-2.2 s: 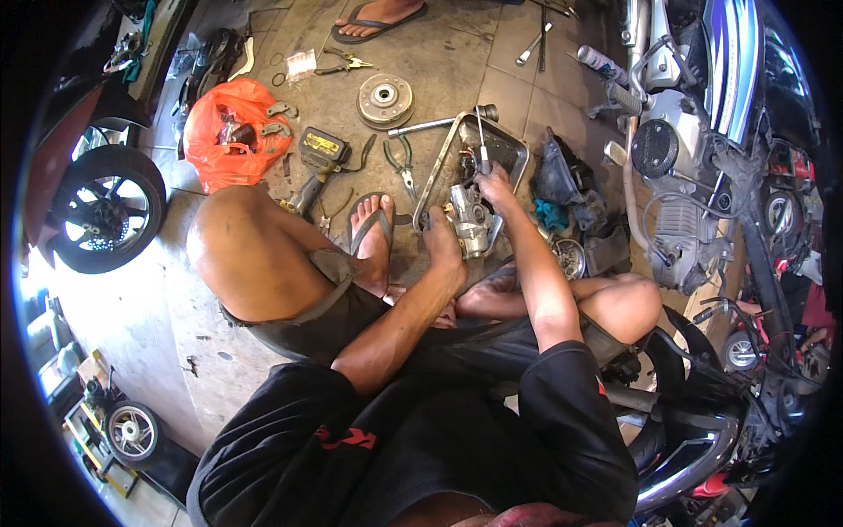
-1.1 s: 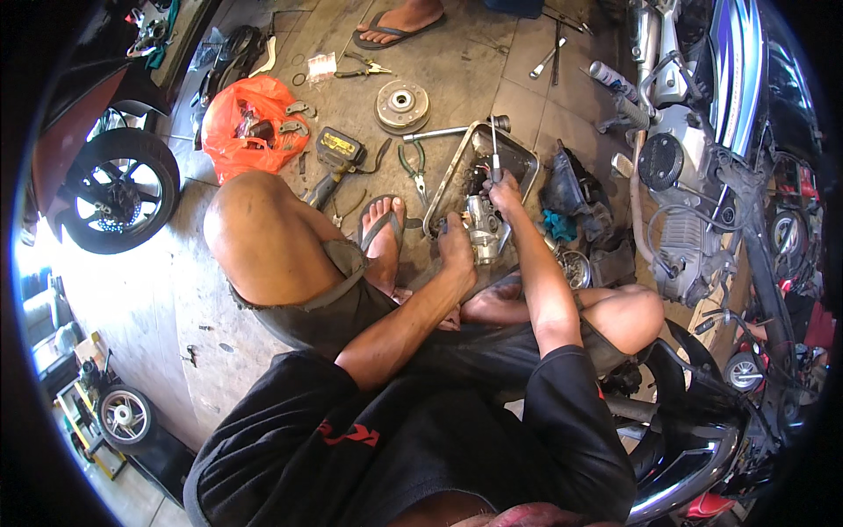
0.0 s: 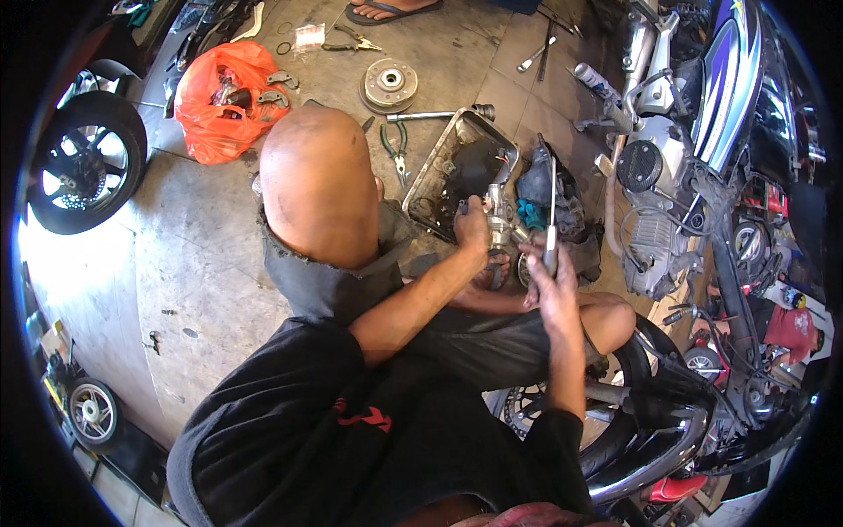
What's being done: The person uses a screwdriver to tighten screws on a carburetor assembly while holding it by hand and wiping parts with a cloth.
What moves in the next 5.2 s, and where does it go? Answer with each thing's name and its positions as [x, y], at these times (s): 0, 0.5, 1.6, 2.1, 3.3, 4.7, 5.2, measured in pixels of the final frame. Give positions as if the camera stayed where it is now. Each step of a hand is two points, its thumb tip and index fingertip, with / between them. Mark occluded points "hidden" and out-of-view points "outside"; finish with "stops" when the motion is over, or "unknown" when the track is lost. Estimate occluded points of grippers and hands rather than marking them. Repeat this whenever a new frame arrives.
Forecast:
silver carburetor: [497, 219] [482, 204] [506, 212] [508, 212] [516, 215] [515, 260] [508, 254]
long screwdriver with dark handle: [552, 224] [511, 343] [494, 289] [495, 289] [499, 292] [504, 349] [507, 340]
left hand: [475, 200]/[483, 207] [453, 184]/[481, 186] [474, 192]/[508, 198] [475, 193]/[509, 198] [497, 189]/[510, 197] [482, 236]/[504, 244] [469, 230]/[485, 228]
right hand: [534, 256]/[539, 242] [498, 375]/[512, 359] [489, 318]/[494, 299] [488, 317]/[497, 296] [502, 312]/[489, 295] [503, 380]/[506, 354] [500, 368]/[510, 349]

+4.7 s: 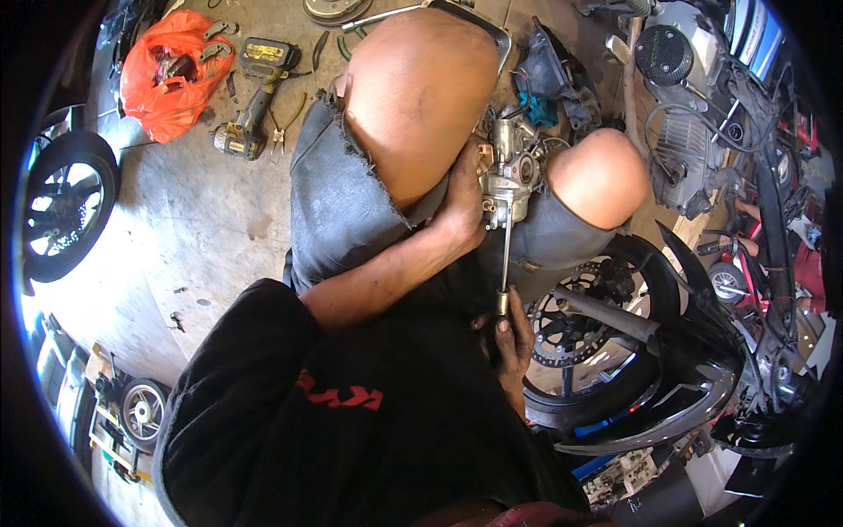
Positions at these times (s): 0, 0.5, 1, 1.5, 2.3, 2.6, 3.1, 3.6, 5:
silver carburetor: [510, 169] [500, 161] [503, 157] [499, 160] [500, 159] [500, 159] [501, 154] [509, 193] [523, 166]
long screwdriver with dark handle: [504, 282] [508, 269] [514, 262] [511, 267] [507, 269] [507, 268] [514, 262] [588, 227] [507, 239]
left hand: [463, 142]/[495, 149] [445, 138]/[469, 131] [449, 132]/[469, 126] [444, 136]/[470, 133] [447, 137]/[472, 135] [447, 135]/[472, 136] [453, 126]/[479, 124] [468, 139]/[542, 145] [466, 132]/[527, 136]
right hand: [502, 322]/[508, 286] [500, 306]/[513, 279] [507, 298]/[525, 275] [503, 310]/[518, 283] [527, 306]/[495, 279] [526, 302]/[491, 279] [507, 299]/[523, 272] [539, 268]/[582, 247] [502, 319]/[505, 315]

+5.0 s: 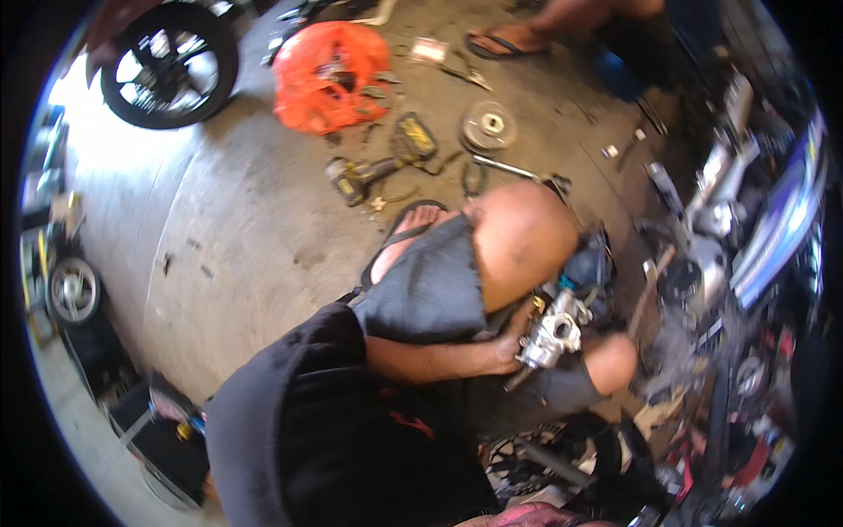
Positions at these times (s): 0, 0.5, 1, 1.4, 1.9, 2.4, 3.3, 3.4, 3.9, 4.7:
silver carburetor: [555, 331] [525, 309] [513, 295] [512, 293] [522, 302] [525, 309] [526, 304] [523, 304] [524, 305] [544, 321]
long screwdriver with dark handle: [522, 375] [512, 354] [507, 336] [517, 329] [527, 339] [543, 339] [537, 342] [532, 341] [534, 342] [559, 372]
teal cloth: [566, 282] [566, 282] [575, 312] [580, 335] [572, 440] [515, 395] [537, 424] [527, 413] [531, 382] [512, 396]
left hand: [529, 293]/[565, 312] [498, 273]/[541, 294] [507, 260]/[524, 271] [510, 266]/[517, 280] [507, 272]/[535, 277] [505, 289]/[542, 297] [495, 281]/[542, 291] [492, 283]/[538, 293] [496, 283]/[535, 288] [514, 288]/[550, 300]
right hand: [473, 438]/[476, 436] [542, 443]/[540, 440] [579, 328]/[587, 327] [568, 358]/[571, 356] [563, 473]/[577, 443] [499, 399]/[529, 387] [541, 444]/[547, 444] [530, 437]/[532, 438] [521, 410]/[532, 388] [539, 418]/[555, 399]

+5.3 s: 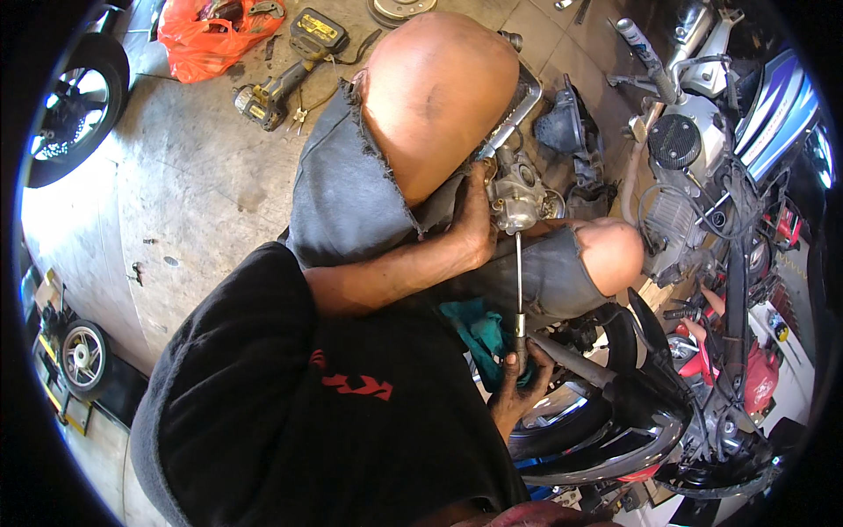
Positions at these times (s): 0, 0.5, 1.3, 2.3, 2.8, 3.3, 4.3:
silver carburetor: [516, 192] [516, 193] [518, 200] [526, 216] [512, 229] [512, 232] [511, 241]
long screwdriver with dark handle: [520, 307] [525, 299] [528, 291] [524, 314] [518, 327] [506, 330] [509, 323]
teal cloth: [479, 335] [479, 330] [480, 331] [474, 343] [477, 355] [471, 356] [480, 353]
left hand: [480, 160]/[509, 166] [489, 167]/[509, 174] [497, 172]/[509, 183] [510, 197]/[527, 162] [507, 184]/[511, 179] [509, 170]/[521, 184] [525, 213]/[525, 210]
right hand: [512, 354]/[528, 346] [514, 343]/[533, 328] [520, 336]/[535, 320] [523, 359]/[526, 335] [520, 373]/[522, 350] [510, 373]/[513, 350] [509, 363]/[516, 344]

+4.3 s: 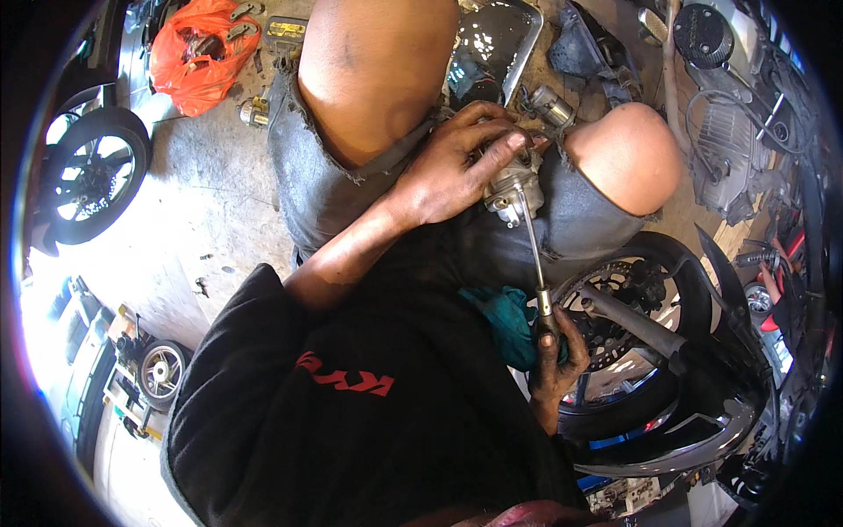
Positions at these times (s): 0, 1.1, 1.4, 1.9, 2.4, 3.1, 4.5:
silver carburetor: [512, 182] [515, 168] [516, 171] [513, 165] [506, 158] [499, 160] [478, 96]
long screwdriver with dark handle: [541, 283] [559, 278] [548, 284] [549, 274] [555, 259] [574, 296] [557, 286]
teal cloth: [508, 323] [544, 329] [522, 337] [527, 333] [545, 314] [547, 325] [537, 328]
left hand: [517, 143]/[525, 141] [522, 149]/[521, 125] [517, 146]/[516, 132] [512, 138]/[516, 130] [502, 125]/[508, 126] [473, 114]/[501, 125] [448, 59]/[483, 62]
right hand: [542, 333]/[554, 308] [578, 338]/[581, 303] [571, 340]/[566, 310] [574, 321]/[565, 299] [561, 316]/[581, 274] [567, 347]/[590, 319] [549, 331]/[568, 304]

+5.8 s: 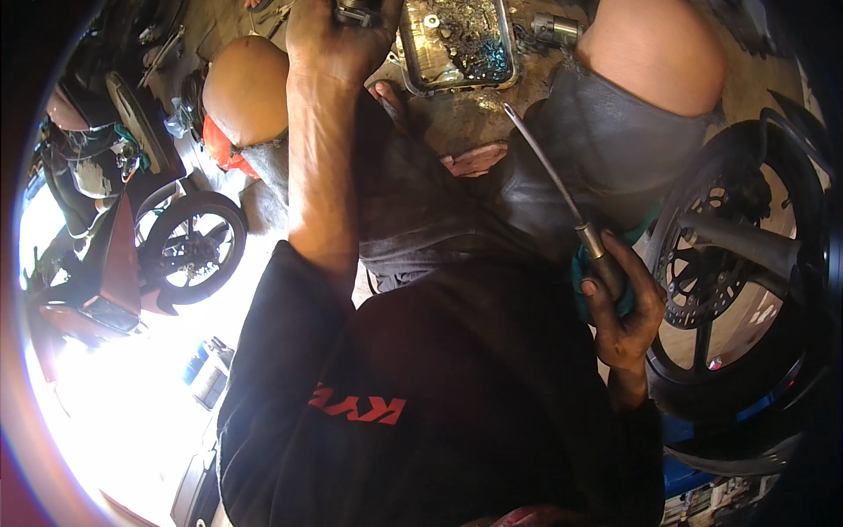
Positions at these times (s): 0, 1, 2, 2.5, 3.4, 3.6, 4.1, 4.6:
silver carburetor: [356, 11] [460, 54] [437, 61] [432, 59] [484, 114] [480, 136] [470, 172] [471, 173]
long screwdriver with dark handle: [581, 221] [589, 208] [562, 188] [569, 193] [563, 183] [545, 194] [562, 255] [551, 266]
teal cloth: [586, 270] [589, 264] [562, 260] [564, 259] [561, 254] [551, 256] [572, 285] [573, 263]
left hand: outside [408, 17]/[455, 14] [398, 53]/[450, 35] [370, 50]/[400, 15] [441, 63]/[465, 59] [456, 85]/[465, 79] [439, 121]/[460, 120] [428, 127]/[459, 129]
right hand: [589, 279]/[608, 236] [596, 270]/[613, 227] [567, 261]/[589, 209] [572, 261]/[593, 211] [569, 248]/[584, 207] [556, 254]/[570, 208] [572, 302]/[582, 268] [559, 312]/[567, 280]

